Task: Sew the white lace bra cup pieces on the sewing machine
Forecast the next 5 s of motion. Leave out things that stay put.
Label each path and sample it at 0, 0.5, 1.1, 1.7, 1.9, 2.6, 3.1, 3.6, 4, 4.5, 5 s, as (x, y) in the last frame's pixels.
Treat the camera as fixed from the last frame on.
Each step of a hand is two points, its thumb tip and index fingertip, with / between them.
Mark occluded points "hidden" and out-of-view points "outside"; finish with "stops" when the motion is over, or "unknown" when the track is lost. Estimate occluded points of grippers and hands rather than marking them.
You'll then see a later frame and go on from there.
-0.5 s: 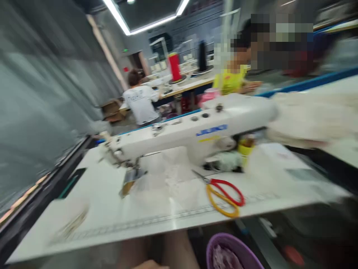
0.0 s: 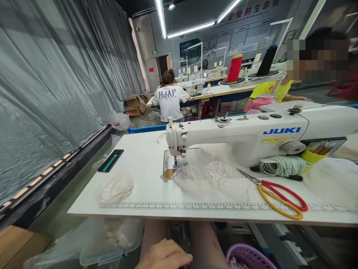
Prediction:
white lace bra cup piece with mesh: (193, 182) (193, 182) (182, 195) (181, 225) (184, 208) (180, 203) (179, 206) (182, 212) (183, 190) (185, 189) (187, 187)

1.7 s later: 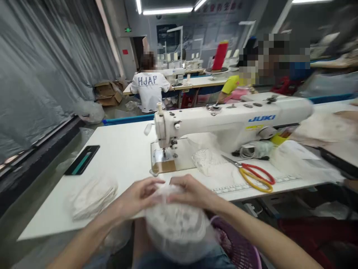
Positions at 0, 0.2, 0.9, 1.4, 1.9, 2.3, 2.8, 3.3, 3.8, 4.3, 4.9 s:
white lace bra cup piece with mesh: (178, 220) (177, 201) (174, 197) (173, 201) (177, 205) (174, 182) (176, 181) (177, 178) (171, 181) (171, 171) (170, 168)
left hand: (167, 201)/(167, 185) (171, 190)/(169, 184) (172, 185)/(168, 182) (170, 188)/(168, 194) (151, 188)/(162, 179) (160, 168)/(162, 170) (161, 167)/(162, 167) (159, 166)/(164, 164) (162, 169)/(167, 167) (163, 158)/(164, 160) (171, 178)/(166, 172)
right hand: (166, 204)/(174, 198) (170, 188)/(177, 184) (169, 177)/(172, 179) (169, 182)/(177, 186) (167, 183)/(177, 186) (163, 165)/(170, 170) (164, 160)/(170, 167) (172, 160)/(174, 164) (173, 164)/(169, 166) (171, 156)/(169, 154) (170, 177)/(171, 170)

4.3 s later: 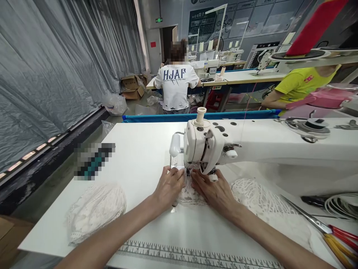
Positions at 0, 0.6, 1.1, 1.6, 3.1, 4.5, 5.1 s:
white lace bra cup piece with mesh: (190, 193) (191, 189) (191, 182) (191, 182) (186, 172) (184, 166) (170, 204)
left hand: (183, 179)/(185, 181) (196, 217)/(188, 204) (188, 193)/(191, 193) (191, 193)/(189, 195) (189, 190)/(190, 187) (186, 184)/(188, 176) (159, 244)/(173, 236)
right hand: (195, 179)/(193, 174) (193, 218)/(195, 202) (200, 198)/(198, 201) (201, 198)/(195, 199) (194, 210)/(192, 186) (197, 194)/(195, 183) (198, 211)/(191, 211)

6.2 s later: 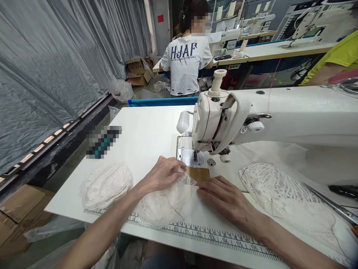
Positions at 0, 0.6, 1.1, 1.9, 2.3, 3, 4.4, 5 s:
white lace bra cup piece with mesh: (167, 199) (166, 200) (165, 201) (165, 201) (165, 199) (175, 159) (175, 149) (172, 144)
left hand: (183, 173)/(186, 168) (179, 172)/(186, 167) (180, 172)/(187, 167) (179, 172)/(186, 167) (179, 170)/(186, 160) unknown
right hand: (207, 192)/(198, 193) (205, 191)/(197, 194) (206, 192)/(198, 195) (206, 192)/(199, 195) (206, 190)/(199, 194) (197, 184)/(196, 172) (200, 186)/(196, 172) (203, 182)/(197, 174)

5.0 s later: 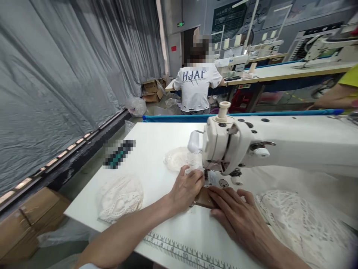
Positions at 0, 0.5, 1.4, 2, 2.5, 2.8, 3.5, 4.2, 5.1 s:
white lace bra cup piece with mesh: (182, 161) (177, 166) hidden outside outside outside outside outside outside
left hand: (198, 185)/(207, 180) (160, 177)/(171, 175) outside outside outside outside outside outside outside
right hand: (214, 204)/(208, 195) (180, 197)/(178, 186) outside outside outside outside outside outside outside

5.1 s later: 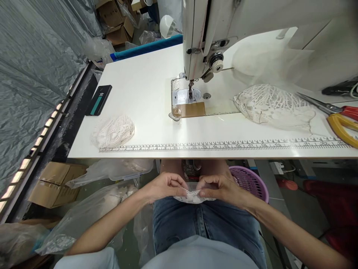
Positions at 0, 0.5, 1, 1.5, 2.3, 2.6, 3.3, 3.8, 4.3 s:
white lace bra cup piece with mesh: (193, 194) (189, 194) (191, 197) (190, 201) (185, 205) (185, 197) (184, 200) (188, 205) (191, 209)
left hand: (190, 195)/(188, 191) (190, 203)/(189, 197) (187, 202)/(186, 200) (186, 203)/(183, 200) (180, 207)/(180, 203) (184, 210)/(182, 199) (178, 198)/(173, 203) (192, 211)/(184, 204) (181, 210)/(181, 207)
right hand: (198, 194)/(197, 195) (198, 195)/(200, 201) (202, 207)/(202, 207) (201, 205)/(199, 204) (195, 214)/(192, 213) (192, 201)/(194, 202) (192, 204)/(193, 207) (187, 207)/(192, 210) (202, 218)/(202, 219)

